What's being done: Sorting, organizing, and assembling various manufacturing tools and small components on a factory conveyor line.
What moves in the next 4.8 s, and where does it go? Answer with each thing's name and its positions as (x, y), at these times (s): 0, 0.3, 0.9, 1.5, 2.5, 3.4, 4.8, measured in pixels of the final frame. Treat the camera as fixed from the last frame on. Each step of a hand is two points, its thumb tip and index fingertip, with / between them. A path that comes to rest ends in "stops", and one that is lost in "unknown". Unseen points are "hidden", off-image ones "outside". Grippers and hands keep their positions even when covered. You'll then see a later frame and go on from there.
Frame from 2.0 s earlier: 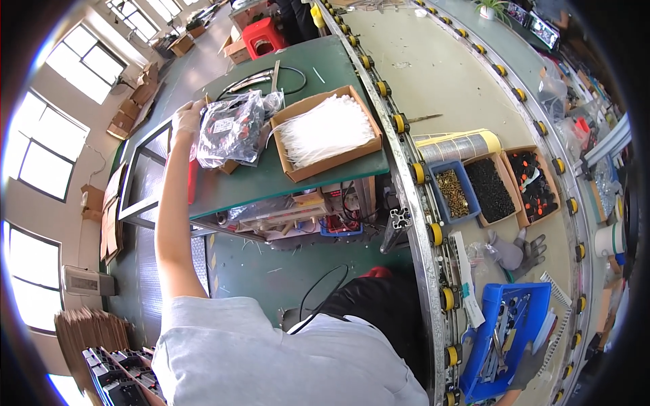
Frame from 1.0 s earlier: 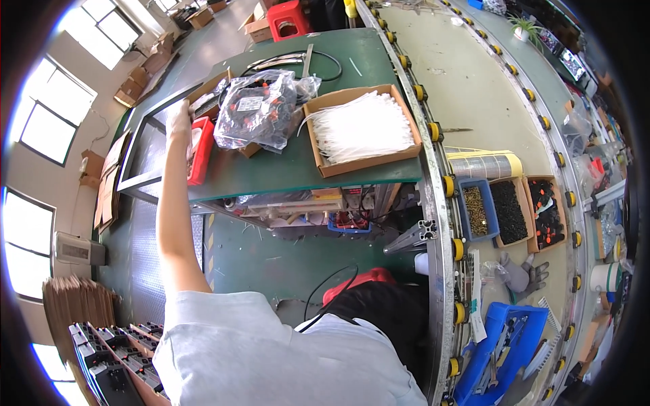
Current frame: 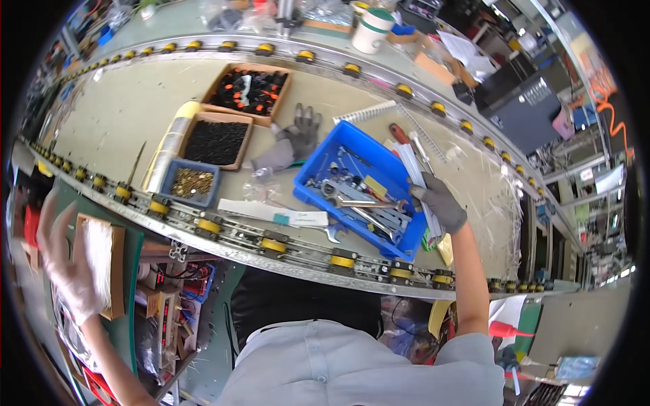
bundle of translucent glue sticks: (418, 188) (457, 198) (449, 198) (449, 204) stops
bunch of steel wrenches with glue sticks: (361, 203) (378, 206) (366, 222) (376, 162) (354, 117) (344, 120) (344, 120)
small bunch of translucent glue sticks: hidden hidden hidden (354, 199) (339, 200) (369, 187) (458, 195)
left hand: (75, 235)/(67, 214) (348, 208)/(354, 196) (348, 221)/(358, 205) (351, 172)/(353, 164) (340, 114)/(343, 110) (336, 196)/(337, 192) (365, 210)/(364, 208)
right hand: (414, 188)/(409, 181) (451, 213)/(454, 208) (451, 210)/(457, 198) (416, 204)/(415, 198) (370, 217)/(363, 211) (381, 211)/(380, 200) (454, 210)/(459, 211)

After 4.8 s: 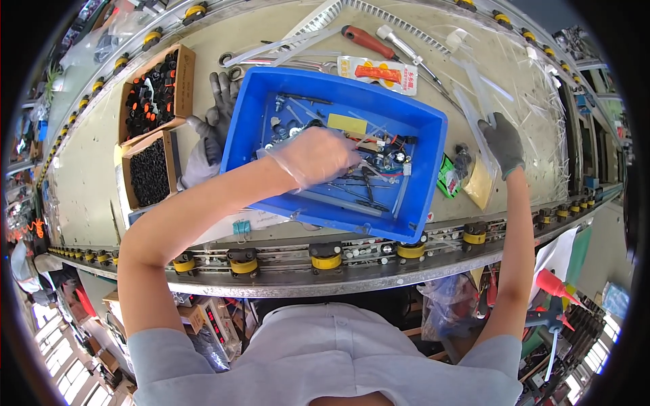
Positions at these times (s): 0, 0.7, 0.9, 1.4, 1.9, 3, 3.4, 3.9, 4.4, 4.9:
small bunch of translucent glue sticks: (481, 101) (474, 115) stops
small yellow component with wire: hidden (242, 128) (258, 147) hidden hidden hidden hidden hidden hidden hidden
long translucent glue stick: (340, 203) (340, 203) (340, 203) (340, 203) (308, 125) (202, 182) (221, 183) (227, 186) (228, 190) (209, 188)
dark metal drill bit: (367, 185) (366, 160) (366, 152) (209, 161) (195, 176) hidden hidden (222, 160) (224, 159) (201, 173)
left hand: (344, 167)/(343, 164) (245, 140)/(259, 123) (264, 165)/(274, 137) (224, 137)/(239, 140) (191, 132)/(219, 126) (197, 129)/(217, 142) (246, 149)/(261, 131) (259, 158)/(261, 150) (259, 154)/(261, 150) (196, 138)/(212, 133)
right hand: (481, 122)/(487, 120) (353, 183)/(355, 173) (362, 153)/(368, 147) (308, 166)/(314, 158) (348, 164)/(352, 158) (342, 120)/(343, 112) (310, 172)/(313, 172) (291, 192)/(290, 187) (286, 203)/(282, 205) (329, 234)/(330, 220)

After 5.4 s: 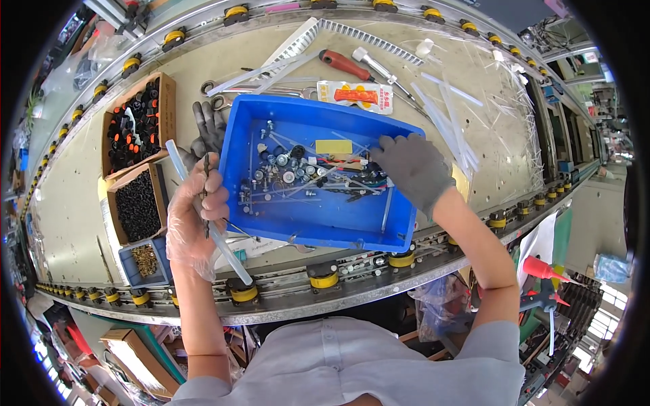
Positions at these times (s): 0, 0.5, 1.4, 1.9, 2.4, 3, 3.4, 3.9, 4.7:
long translucent glue stick: (208, 213) (250, 232) (233, 223) (240, 224) (264, 226) (257, 225) (269, 232) (269, 235) (273, 239)
dark metal drill bit: (206, 195) (239, 231) (216, 220) (230, 225) (274, 231) (269, 229) (276, 235) (274, 238) (275, 245)
black knob with orange cap: (381, 155) (371, 147) (223, 196) (239, 198) (281, 202) (282, 200) (292, 212) (294, 215) (293, 221)
bunch of thin dark metal bits: (355, 187) (355, 187) (355, 187) (352, 196) (315, 197) (290, 193) (302, 199) (305, 205) (303, 214)
left hand: (198, 174)/(214, 157) (248, 188)/(276, 175) (206, 175)/(228, 159) (226, 176)/(249, 164) (266, 182)/(293, 163) (263, 180)/(280, 170) (280, 189)/(292, 184) (283, 193)/(299, 191) (289, 202)/(315, 196)
right hand: (397, 162)/(380, 153) (379, 161)/(364, 139) (366, 184)/(362, 178) (368, 198)/(367, 189) (318, 200)/(325, 204) (304, 201)/(297, 192) (312, 192)/(300, 184) (317, 187)/(304, 181) (306, 195)/(313, 195)

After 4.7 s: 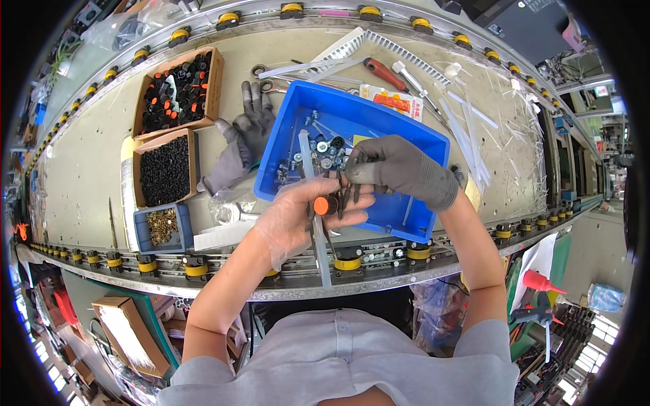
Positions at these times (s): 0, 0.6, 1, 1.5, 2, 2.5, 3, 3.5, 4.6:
long translucent glue stick: (316, 209) (306, 203) (288, 192) (283, 192) (282, 189) (287, 190) (294, 196) (303, 200) (287, 193)
dark metal drill bit: (312, 219) (298, 207) (288, 199) (276, 189) (279, 191) (283, 195) hidden hidden hidden
black knob with orange cap: (324, 205) (314, 203) (295, 202) (361, 190) (361, 190) (361, 190) (354, 181) (306, 173) (290, 169)
bunch of thin dark metal bits: (343, 193) (323, 174) (298, 168) (289, 174) (290, 178) (296, 183) (305, 186) (309, 179) (303, 189)
left hand: (334, 179)/(354, 180) (321, 170)/(327, 170) (293, 158)/(312, 140) (283, 151)/(301, 139) (284, 146)/(295, 145) (292, 150)/(302, 150) (292, 150)/(304, 166) (294, 150)/(313, 150) (280, 145)/(309, 139)
right hand: (351, 174)/(354, 178) (365, 152)/(365, 143) (405, 177)/(400, 173) (411, 177)/(399, 175) (384, 166)/(382, 162) (426, 160)/(430, 156) (356, 198)/(363, 187) (317, 178)/(348, 179) (318, 163)/(312, 142)

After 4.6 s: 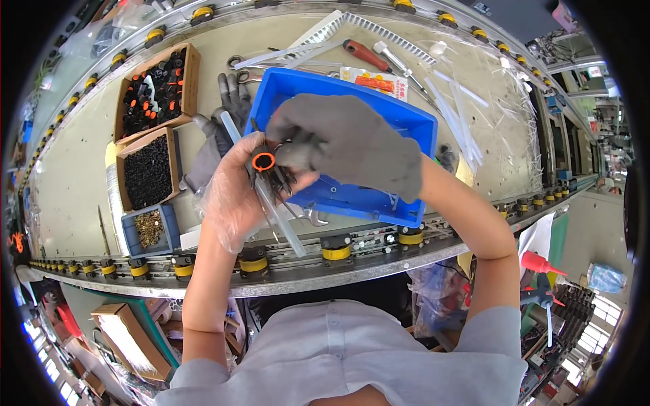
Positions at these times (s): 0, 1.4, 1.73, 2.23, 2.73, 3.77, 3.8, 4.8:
blue plastic bin: (340, 146) (340, 146) (340, 146) (340, 146) (340, 146) (330, 151) (331, 151) (325, 153)
long translucent glue stick: (263, 187) (186, 170) (194, 170) (198, 170) (203, 171) (179, 178) stops
black knob with orange cap: (264, 161) (172, 148) (183, 148) (188, 150) (201, 151) (158, 159) (160, 159) (159, 153)
bunch of thin dark metal bits: (279, 181) (188, 160) (200, 160) (205, 160) (215, 163) (173, 169) (175, 168) (175, 163)
small black cylindrical cap: hidden (187, 135) (199, 135) (205, 137) (220, 141) (165, 139) (167, 137) hidden
left hand: (251, 137)/(282, 129) (154, 129)/(168, 120) (165, 125)/(183, 119) (172, 126)/(188, 122) (186, 124)/(212, 115) (150, 136)/(169, 121) (151, 137)/(168, 122) (154, 137)/(163, 122)
right hand: (290, 152)/(283, 131) (340, 134)/(330, 125) (352, 137)/(338, 128) (357, 140)/(344, 131) (331, 107)/(334, 104) (342, 222)/(339, 206) (342, 220)/(338, 206) (333, 221)/(324, 208)

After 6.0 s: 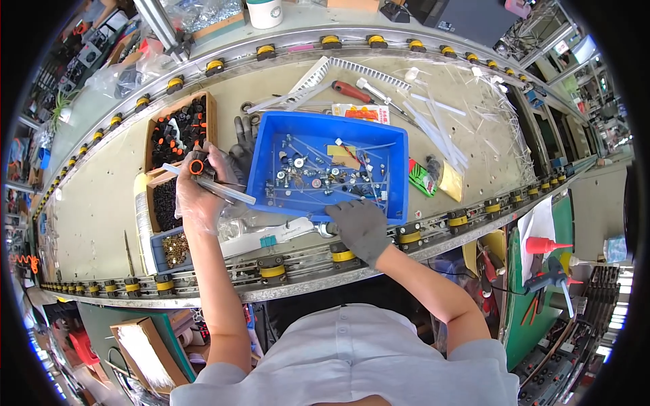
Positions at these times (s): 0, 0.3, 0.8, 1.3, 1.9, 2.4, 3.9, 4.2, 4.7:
blue plastic bin: (329, 167) (332, 165) (332, 165) (332, 165) (332, 165) (328, 170) (534, 129) (527, 144) (535, 131)
long translucent glue stick: (210, 185) (215, 178) (231, 155) (223, 163) (215, 173) (214, 183) (415, 77) hidden hidden
black knob with orange cap: (196, 166) (202, 159) (232, 139) (223, 147) (213, 156) (211, 169) (413, 71) (432, 83) (459, 78)
bunch of thin dark metal bits: (208, 178) (213, 171) hidden hidden hidden (220, 182) (419, 85) (437, 94) (464, 89)
red and black wire with white connector: (349, 152) (349, 145) (204, 203) (74, 282) hidden hidden hidden hidden hidden
left hand: (191, 153)/(200, 147) (195, 146)/(204, 140) (219, 130)/(229, 129) (215, 124)/(225, 125) (208, 141)/(214, 141) (203, 154)/(211, 151) (408, 58)/(413, 62) (427, 72)/(430, 77) (454, 64)/(452, 70)
right hand: (339, 222)/(333, 214) (345, 172)/(344, 162) (353, 118)/(351, 114) (72, 307)/(75, 300) (381, 190)/(382, 164) (351, 224)/(342, 213) (544, 133)/(543, 130) (543, 149)/(538, 152) (548, 138)/(546, 144)

